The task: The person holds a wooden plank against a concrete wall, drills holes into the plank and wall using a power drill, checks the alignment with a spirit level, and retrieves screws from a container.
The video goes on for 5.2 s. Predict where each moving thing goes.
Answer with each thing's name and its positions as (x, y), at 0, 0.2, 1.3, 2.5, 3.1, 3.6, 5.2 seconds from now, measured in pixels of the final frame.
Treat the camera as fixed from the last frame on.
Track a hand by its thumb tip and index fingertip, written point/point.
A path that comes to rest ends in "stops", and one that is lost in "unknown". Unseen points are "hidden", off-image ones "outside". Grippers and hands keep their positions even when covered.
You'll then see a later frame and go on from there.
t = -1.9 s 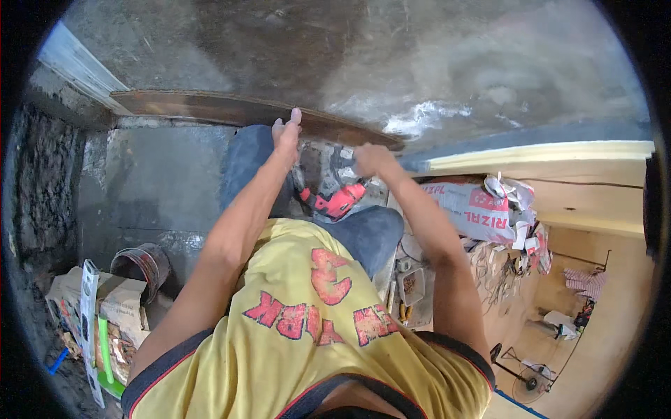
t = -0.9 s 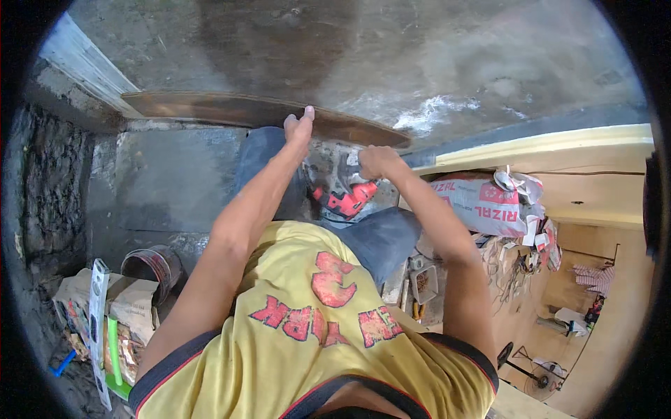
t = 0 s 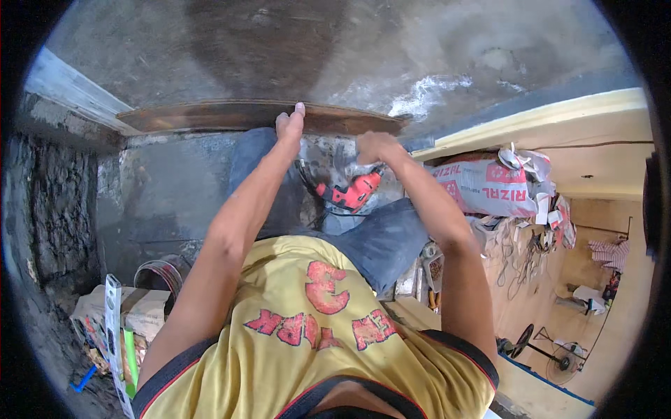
claw hammer: (344, 159) (360, 161) (439, 209) (358, 149) (351, 160) (357, 159) hidden
brown wooden plank: (267, 115) (276, 116) (287, 121) (274, 118) (290, 119) (291, 119) (261, 119)
left hand: (299, 103)/(290, 113) (307, 104)/(300, 114) (285, 103)/(277, 115) (292, 102)/(287, 113) (289, 102)/(280, 112) (286, 101)/(278, 111) (287, 104)/(280, 117)
right hand: (364, 155)/(366, 147) (377, 164)/(383, 156) (438, 221)/(434, 218) (378, 158)/(376, 155) (370, 158)/(368, 151) (374, 161)/(375, 155) (349, 176)/(364, 179)

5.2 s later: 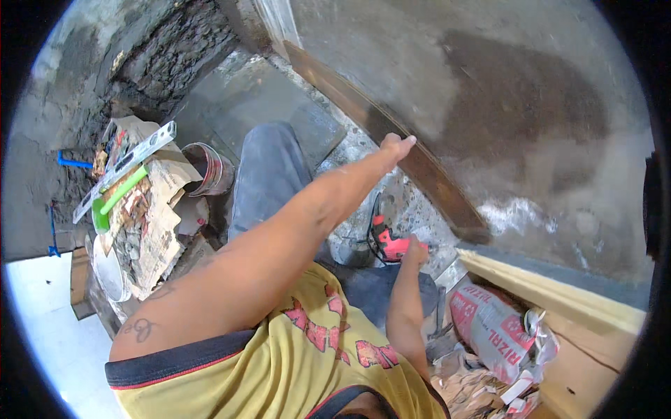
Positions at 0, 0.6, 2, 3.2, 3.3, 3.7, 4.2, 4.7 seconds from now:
red power drill: (392, 244) (402, 193) (279, 97) (291, 96) (290, 97) (294, 103) stops
brown wooden plank: (388, 131) (373, 116) (395, 132) (403, 118) (401, 118) (400, 116) stops
left hand: (416, 137)/(403, 142) (332, 133)/(332, 121) (264, 89)/(280, 88) (274, 93)/(284, 92) (273, 93)/(284, 93) (276, 99)/(287, 99) stops
right hand: (411, 233)/(419, 246) (386, 185)/(415, 159) (398, 149)/(396, 148) (406, 145)/(401, 142) stops

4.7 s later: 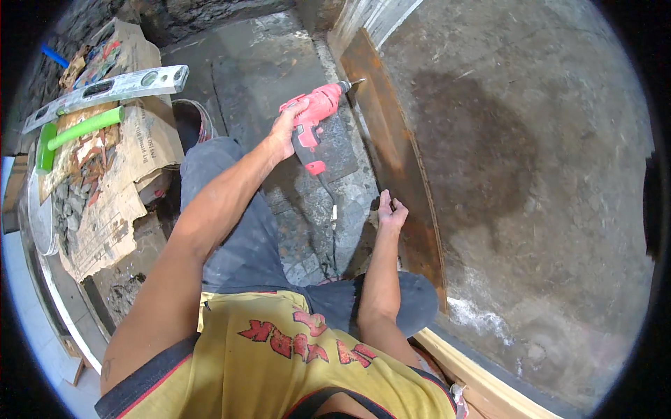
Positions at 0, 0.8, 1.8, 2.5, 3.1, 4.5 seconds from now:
red power drill: (315, 112) (306, 100) (306, 100) (316, 99) (322, 95) (307, 101)
silver spirit level: (101, 91) (101, 91) (101, 91) (101, 91) (68, 101) hidden
left hand: (307, 99)/(315, 104) (306, 86)/(301, 93) (304, 83)/(300, 94) (311, 124)/(324, 97) (309, 112)/(308, 114) (303, 86)/(292, 94)
right hand: (397, 198)/(391, 194) (397, 199)/(395, 195) (399, 200)/(395, 196) (383, 191)/(383, 189) (146, 98)/(150, 67) (484, 42)/(577, 26)

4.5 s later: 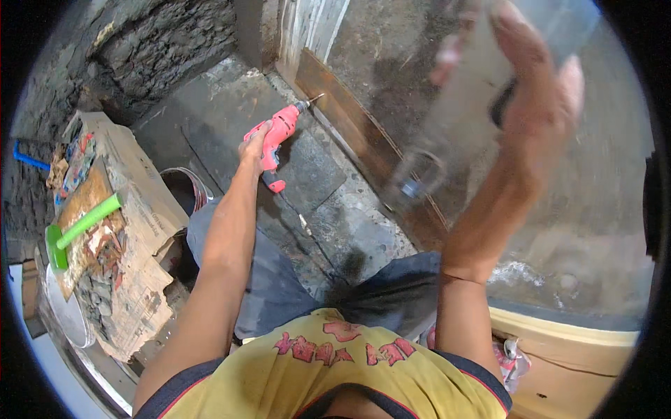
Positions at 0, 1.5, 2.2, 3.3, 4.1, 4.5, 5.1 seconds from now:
silver spirit level: (482, 89) hidden (421, 160) (413, 163) stops

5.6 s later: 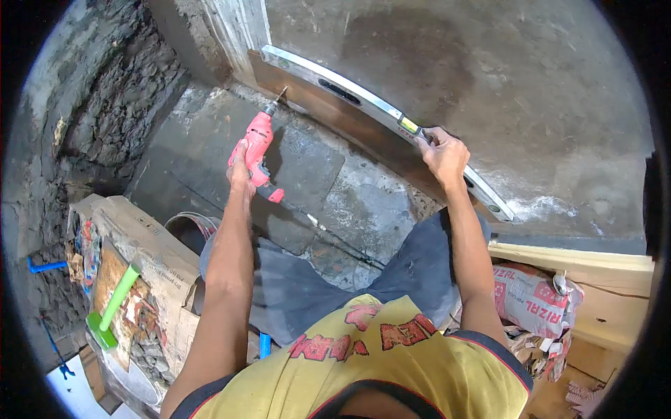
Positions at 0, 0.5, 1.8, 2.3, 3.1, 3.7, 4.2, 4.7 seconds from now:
right hand: (420, 136)/(427, 129) (420, 136)/(427, 129) (419, 138)/(428, 133) (416, 139)/(423, 149) (425, 135)/(432, 127) (426, 135)/(434, 128) (420, 136)/(431, 143) (419, 138)/(428, 144)

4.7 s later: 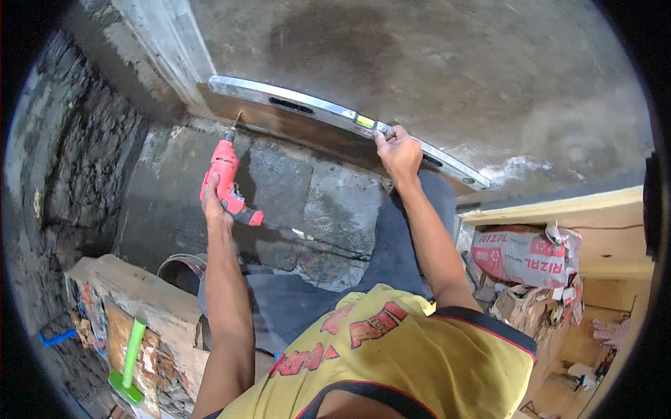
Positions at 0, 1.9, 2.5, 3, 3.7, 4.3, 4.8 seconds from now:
silver spirit level: (361, 122) (308, 82) (329, 105) (331, 111) (358, 123) stops
right hand: (377, 131)/(387, 135) (302, 93)/(305, 69) (337, 114)/(328, 84) (339, 121)/(329, 101) (368, 129)/(370, 120) (397, 148)/(402, 137) (396, 143)/(399, 136)

